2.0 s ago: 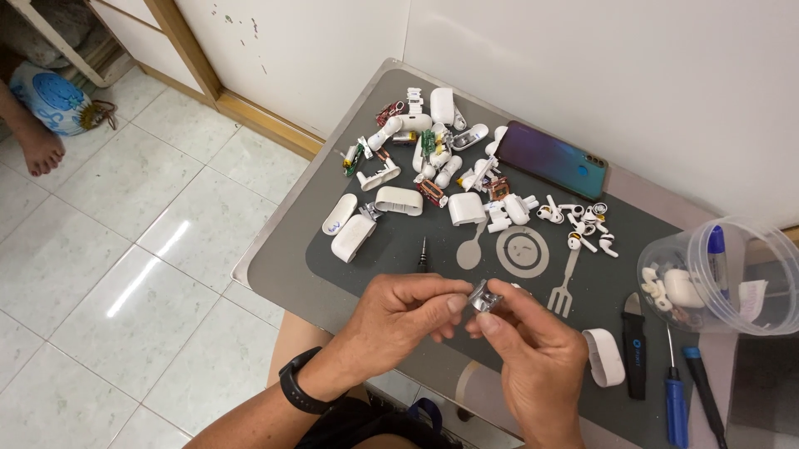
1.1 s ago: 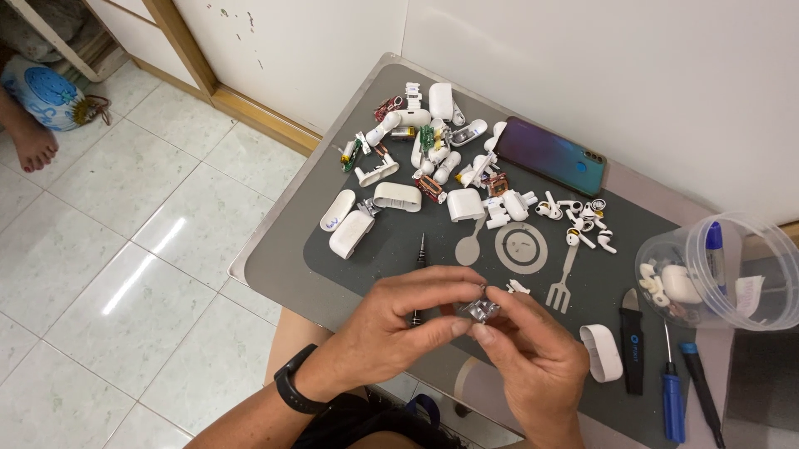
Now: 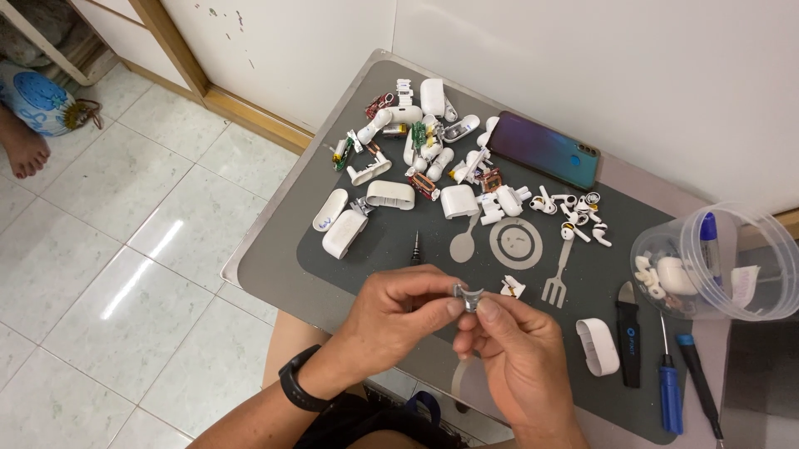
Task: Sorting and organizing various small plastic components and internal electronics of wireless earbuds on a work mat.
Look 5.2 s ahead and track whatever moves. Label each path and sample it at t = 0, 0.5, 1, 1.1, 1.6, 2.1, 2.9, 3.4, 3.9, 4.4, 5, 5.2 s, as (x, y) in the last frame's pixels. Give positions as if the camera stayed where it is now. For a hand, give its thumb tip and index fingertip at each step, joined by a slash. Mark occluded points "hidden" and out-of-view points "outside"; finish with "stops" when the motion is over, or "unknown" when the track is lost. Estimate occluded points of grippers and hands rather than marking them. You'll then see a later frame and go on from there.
small silver metal hinge: (468, 297) (485, 311) (493, 324) (494, 323) (482, 320) (483, 313) (482, 307) (481, 311) (476, 308) stops
left hand: (455, 307)/(468, 299) (468, 329)/(482, 307) (475, 345)/(482, 333) (479, 345)/(482, 335) (472, 338)/(469, 322) (468, 334)/(468, 314) (462, 325)/(472, 300) (459, 317)/(478, 286) (456, 298)/(473, 279) stops
right hand: (488, 309)/(469, 302) (504, 305)/(473, 290) (513, 322)/(498, 310) (510, 321)/(496, 309) (493, 334)/(495, 318) (490, 330)/(500, 311) (487, 335)/(500, 310) (479, 342)/(493, 294) (473, 333)/(487, 295) (468, 328)/(486, 293) stops

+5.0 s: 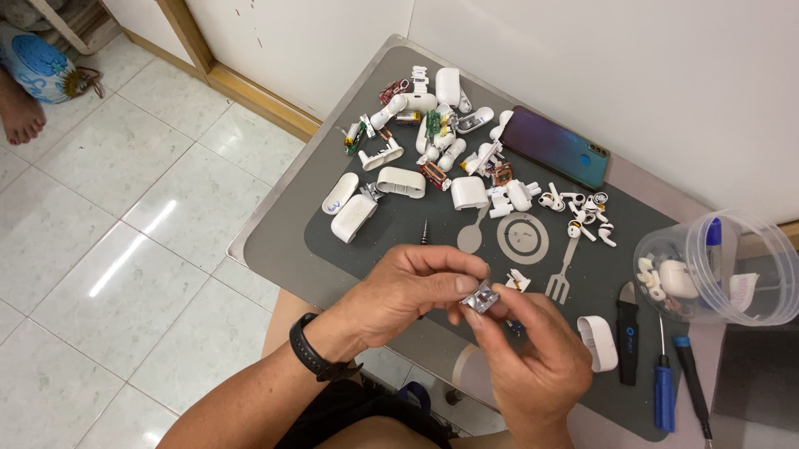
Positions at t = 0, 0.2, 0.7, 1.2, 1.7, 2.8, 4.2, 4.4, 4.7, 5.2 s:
left hand: (466, 285)/(483, 274) (465, 285)/(484, 273) (467, 287)/(487, 272) (473, 299)/(483, 286) (464, 295)/(469, 265) (466, 297)/(480, 275) (468, 305)/(478, 283) (468, 301)/(478, 280) (464, 296)/(477, 278) (461, 292)/(474, 276)
right hand: (473, 318)/(497, 286) (473, 319)/(495, 288) (481, 319)/(503, 284) (502, 315)/(492, 277) (488, 311)/(494, 284) (503, 309)/(509, 296) stops

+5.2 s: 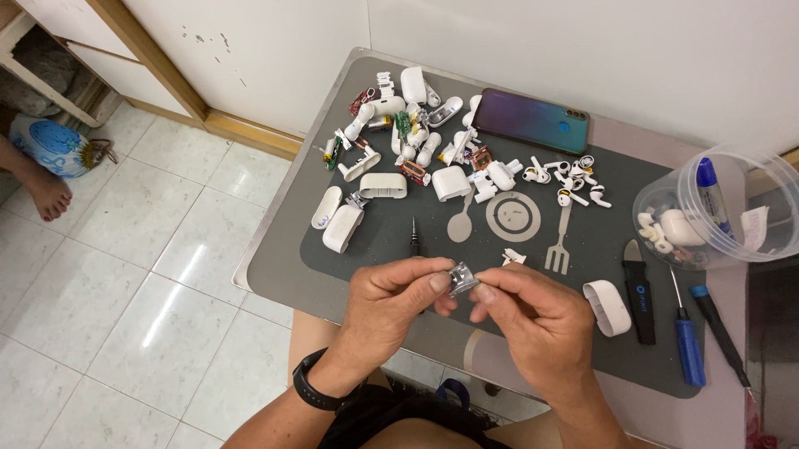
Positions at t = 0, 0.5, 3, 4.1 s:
small silver metal hinge: (462, 278) (467, 283) (436, 260) (467, 289)
left hand: (441, 284)/(452, 266) (439, 284)/(456, 270) (428, 269)/(432, 264) (456, 310)/(462, 280)
right hand: (481, 296)/(474, 284) (489, 296)/(477, 282) (526, 424)/(508, 411) (480, 307)/(467, 299)

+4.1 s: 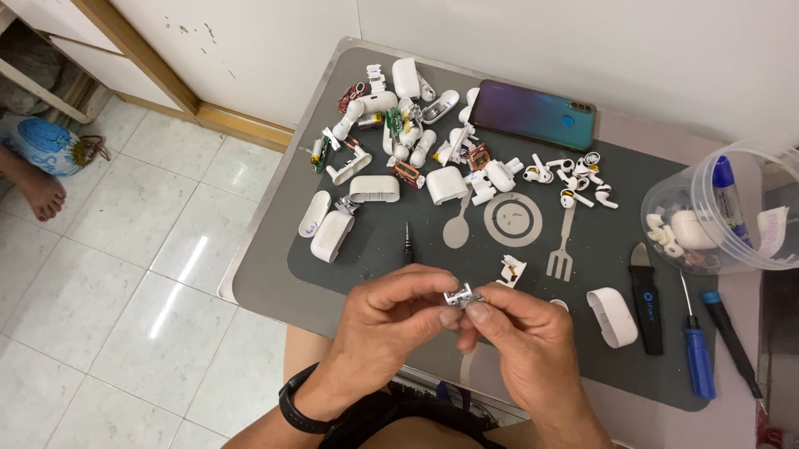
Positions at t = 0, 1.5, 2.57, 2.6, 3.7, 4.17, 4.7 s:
small silver metal hinge: (461, 296) (460, 304) (460, 307) (460, 307) (459, 310) (456, 295) (477, 282)
left hand: (449, 319)/(456, 288) (448, 330)/(453, 286) (449, 331)/(458, 292) (450, 331)/(458, 294) (446, 333)/(452, 299) (439, 302)/(459, 277) (455, 289)/(474, 269)
right hand: (475, 314)/(461, 305) (478, 316)/(481, 298) (474, 325)/(458, 318) (474, 324)/(458, 319) (477, 320)/(458, 308) (459, 316)/(453, 301) (473, 299)/(478, 287)

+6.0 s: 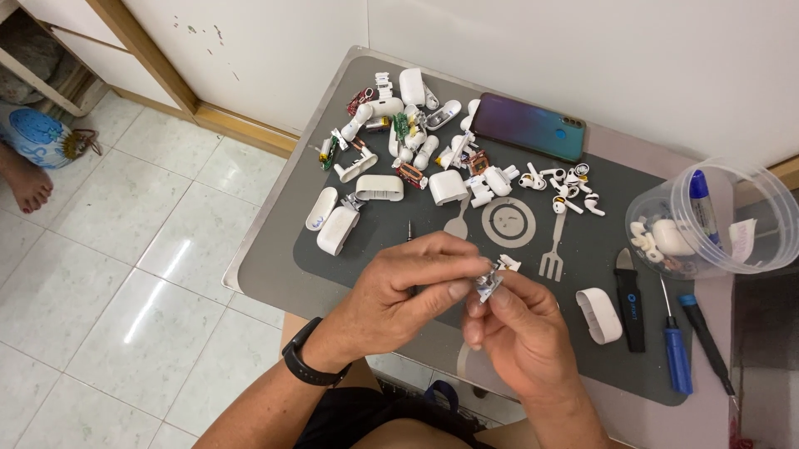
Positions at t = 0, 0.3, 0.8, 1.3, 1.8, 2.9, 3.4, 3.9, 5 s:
left hand: (462, 291)/(485, 270) (461, 296)/(483, 268) (461, 283)/(478, 262) (460, 291)/(483, 265) (470, 313)/(491, 276) (462, 287)/(483, 267) (457, 281)/(475, 263) stops
right hand: (501, 296)/(485, 278) (502, 292)/(482, 278) (505, 290)/(482, 285) (497, 304)/(482, 283) (490, 315)/(486, 289) (497, 302)/(493, 283) stops

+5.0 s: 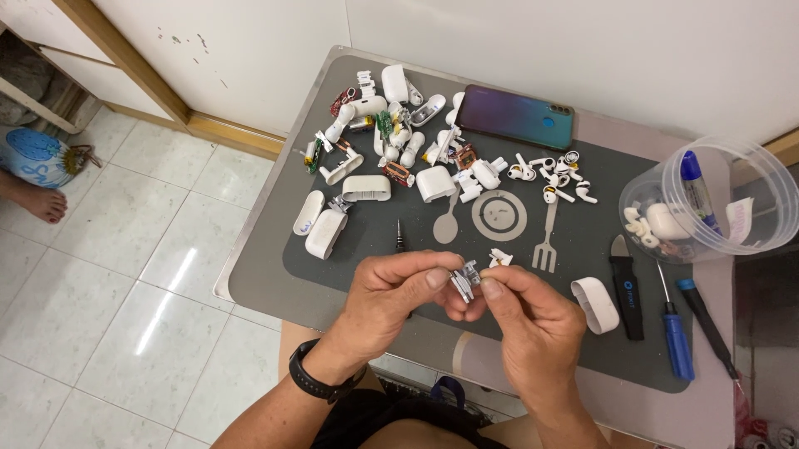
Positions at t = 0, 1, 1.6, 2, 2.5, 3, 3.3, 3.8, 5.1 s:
left hand: (440, 279)/(461, 263) (442, 269)/(461, 264) (450, 285)/(472, 273) (452, 279)/(468, 281) (446, 275)/(461, 274) (448, 286)/(457, 284) (452, 284)/(461, 289) (456, 291)/(460, 265) (445, 303)/(455, 260)
right hand: (487, 293)/(482, 276) (480, 304)/(473, 283) (473, 293)/(472, 280) (487, 285)/(469, 275) (477, 295)/(466, 276) (485, 297)/(486, 257) (488, 298)/(481, 264) (474, 308)/(483, 267) (473, 307)/(482, 268)

